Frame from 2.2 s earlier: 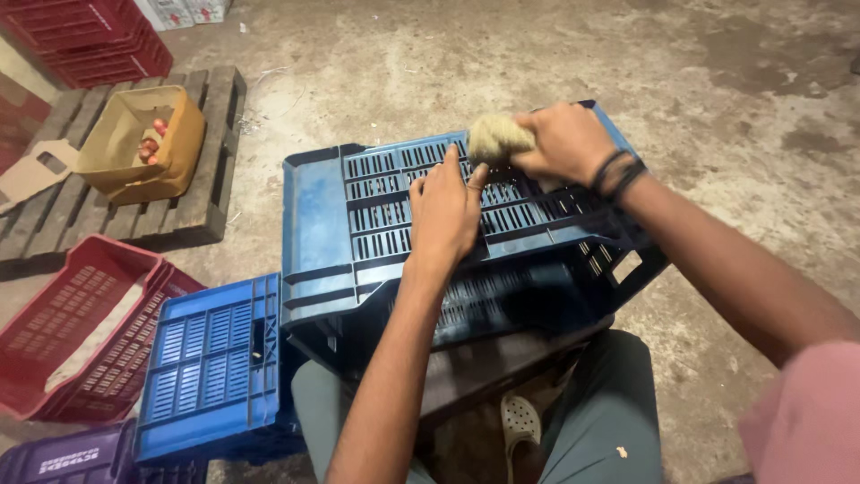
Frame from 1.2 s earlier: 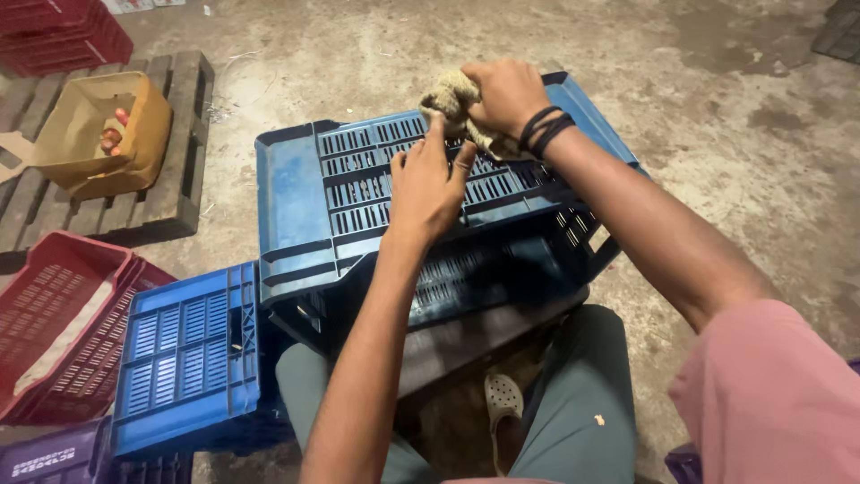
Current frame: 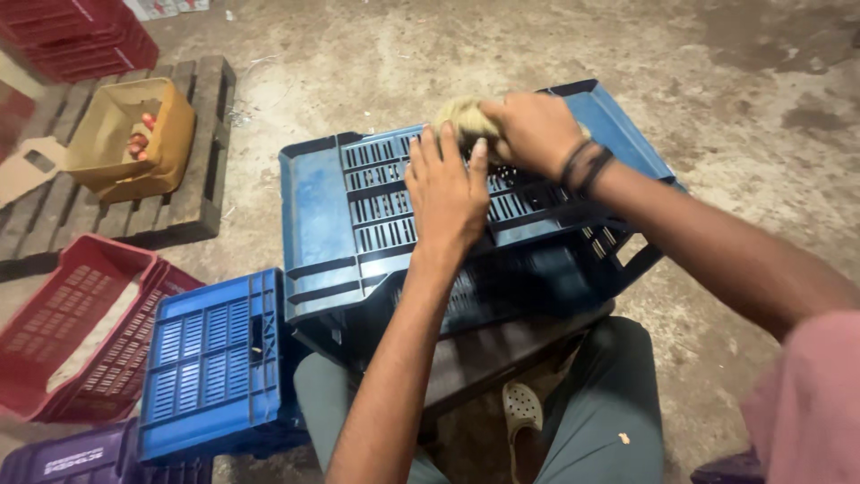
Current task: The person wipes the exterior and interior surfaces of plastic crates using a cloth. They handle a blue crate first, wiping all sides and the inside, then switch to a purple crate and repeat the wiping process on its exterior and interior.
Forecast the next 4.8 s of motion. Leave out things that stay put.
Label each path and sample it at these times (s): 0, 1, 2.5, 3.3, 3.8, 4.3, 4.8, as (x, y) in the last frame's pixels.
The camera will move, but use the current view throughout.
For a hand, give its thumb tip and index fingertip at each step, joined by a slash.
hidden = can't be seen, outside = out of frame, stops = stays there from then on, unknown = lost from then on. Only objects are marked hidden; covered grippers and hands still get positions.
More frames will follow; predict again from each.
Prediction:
pale yellow cloth: (470, 124) (448, 178) (407, 174) (411, 196) (366, 135) (397, 199) (366, 152)
left hand: (483, 148)/(444, 122) (404, 197)/(373, 169) (380, 183)/(343, 152) (342, 186)/(322, 135) (334, 190)/(323, 137) (317, 179)/(302, 139) (320, 191)/(315, 132)
right hand: (499, 136)/(491, 112) (456, 196)/(436, 175) (429, 182)/(421, 152) (430, 231)/(412, 193) (383, 115)/(377, 106) (384, 232)/(363, 211) (374, 129)/(355, 111)

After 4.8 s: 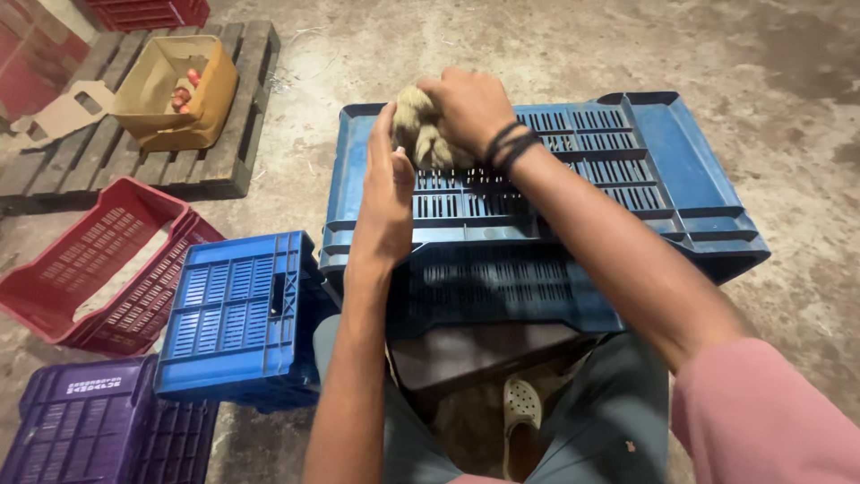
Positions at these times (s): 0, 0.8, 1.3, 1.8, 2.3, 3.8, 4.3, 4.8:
blue plastic crate: (537, 222) (538, 228) (531, 222) (541, 220) (534, 225) (544, 213) (541, 207) (529, 205)
pale yellow cloth: (425, 130) (630, 191) (567, 109) (595, 163) (583, 130) (498, 214) (359, 116) (370, 184)
left hand: (398, 156)/(390, 101) (450, 168)/(415, 120) (456, 194)/(429, 163) (451, 195)/(432, 168) (452, 195)/(431, 170) (368, 172)/(352, 160) (356, 170)/(372, 178) (295, 177)/(314, 145)
right hand: (436, 109)/(421, 88) (653, 203)/(657, 167) (588, 93)/(593, 76) (624, 175)/(633, 151) (592, 110)/(611, 95) (515, 238)/(502, 211) (356, 120)/(367, 90) (379, 206)/(366, 201)

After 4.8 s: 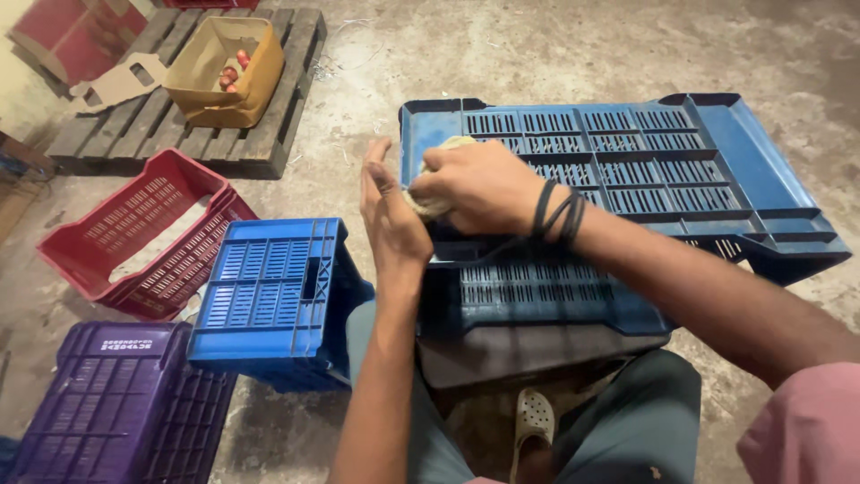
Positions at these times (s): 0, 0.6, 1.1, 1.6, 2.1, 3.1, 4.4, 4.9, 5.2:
blue plastic crate: (607, 218) (603, 223) (597, 219) (593, 230) (616, 223) (616, 225) (598, 225) (613, 223) (614, 221)
pale yellow cloth: (437, 181) (423, 131) (457, 193) (423, 126) (481, 203) (568, 169) (649, 144) (482, 110) (578, 125)
left hand: (376, 168)/(386, 138) (392, 160)/(371, 142) (380, 160)/(352, 142) (399, 157)/(371, 139) (392, 159)/(380, 142) (440, 170)/(421, 152) (475, 180)/(446, 147) stops
right hand: (442, 205)/(431, 198) (429, 125)/(438, 114) (451, 195)/(449, 178) (421, 113)/(428, 99) (510, 220)/(489, 190) (591, 202)/(605, 155) (673, 121)/(683, 110) (485, 138)/(470, 115) (603, 150)/(591, 114)

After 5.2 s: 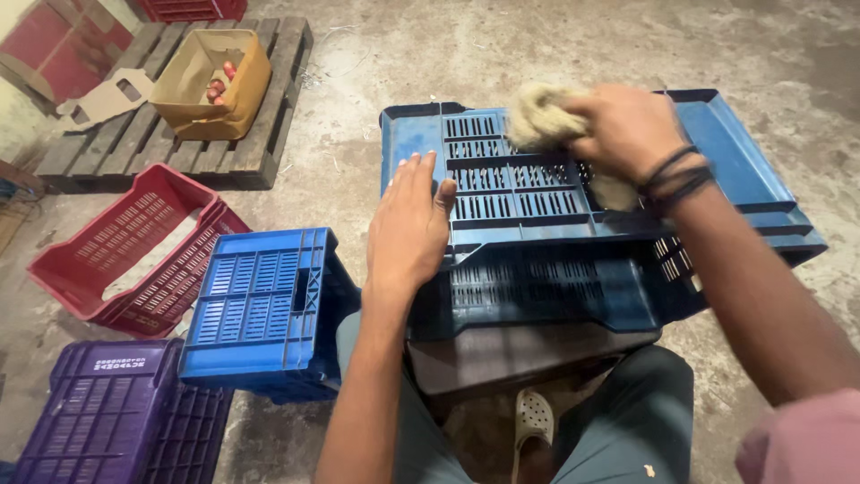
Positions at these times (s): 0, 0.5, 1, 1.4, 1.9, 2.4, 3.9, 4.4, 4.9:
blue plastic crate: (589, 218) (575, 220) (596, 226) (567, 222) (596, 218) (592, 225) (593, 227) (594, 226) (587, 224)
pale yellow cloth: (554, 124) (732, 174) (477, 201) (702, 166) (459, 148) (539, 109) (535, 205) (581, 195) (715, 175)
left hand: (448, 180)/(425, 153) (452, 180)/(413, 159) (433, 172)/(414, 155) (439, 173)/(409, 159) (451, 174)/(437, 155) (470, 186)/(446, 159) (409, 168)/(404, 154) (411, 176)/(410, 147) (426, 167)/(418, 158)
right hand: (579, 148)/(566, 113) (740, 206)/(763, 176) (476, 239)/(491, 197) (722, 192)/(743, 148) (478, 181)/(469, 145) (537, 118)/(528, 106) (564, 233)/(536, 216) (575, 249)/(559, 195) (739, 213)/(752, 170)

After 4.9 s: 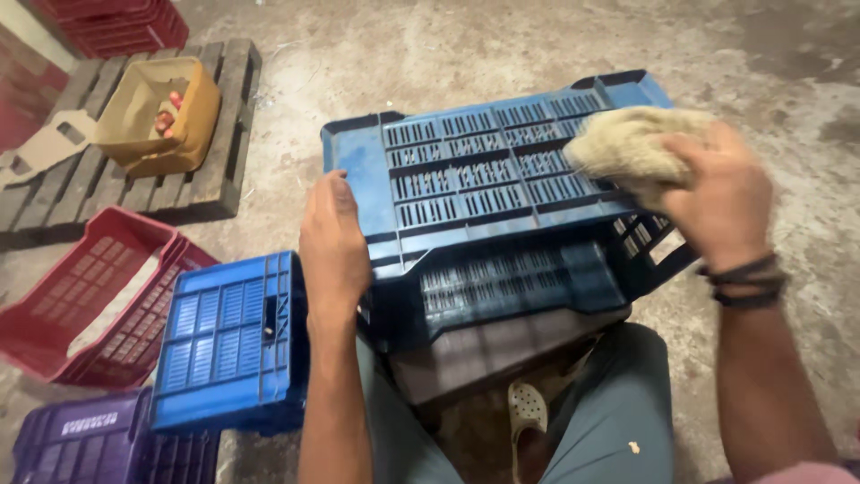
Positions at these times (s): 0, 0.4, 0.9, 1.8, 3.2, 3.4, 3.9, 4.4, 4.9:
pale yellow cloth: (634, 151) (642, 135) (660, 136) (437, 187) (414, 202) (379, 178) (377, 193) (487, 166) (616, 178)
left hand: (350, 182)/(347, 173) (434, 246)/(423, 226) (426, 227)/(422, 221) (370, 194)/(359, 166) (343, 193)/(347, 157) (347, 200)/(343, 159) (312, 214)/(331, 149) (309, 197)/(334, 162) (331, 186)/(344, 173)
right hand: (661, 183)/(665, 142) (654, 124)/(642, 102) (686, 141)/(669, 138) (422, 220)/(410, 210) (425, 237)/(390, 231) (393, 197)/(360, 184) (375, 225)/(361, 218) (518, 191)/(493, 173) (604, 232)/(612, 187)

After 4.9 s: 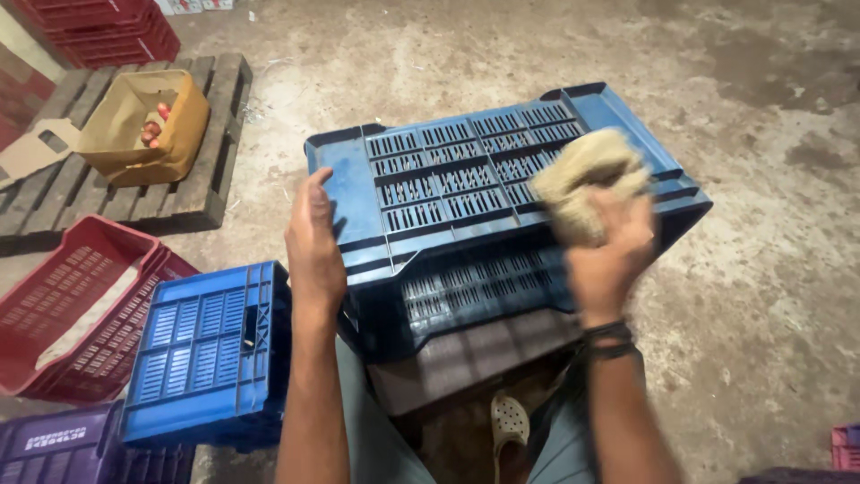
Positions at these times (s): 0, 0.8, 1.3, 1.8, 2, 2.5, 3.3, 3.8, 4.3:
blue plastic crate: (500, 222) (515, 218) (517, 211) (496, 140) (474, 197) (408, 221) (401, 221) (407, 227) (400, 232)
pale yellow cloth: (591, 181) (570, 372) (608, 298) (680, 149) (676, 176) (560, 238) (512, 193) (505, 293) (498, 205)
left hand: (321, 184)/(334, 173) (393, 333)/(320, 325) (366, 351)/(375, 332) (405, 268)/(402, 253) (480, 234)/(454, 229) (477, 155)/(449, 166) (480, 146)/(450, 165) (488, 157)/(454, 180) (480, 154)/(452, 178)
right hand: (582, 232)/(588, 189) (590, 361)/(630, 331) (622, 264)/(647, 260) (700, 140)/(723, 115) (692, 174)/(720, 152) (543, 248)/(600, 200) (496, 222)/(531, 183) (507, 322)/(509, 295) (496, 196)/(500, 151)

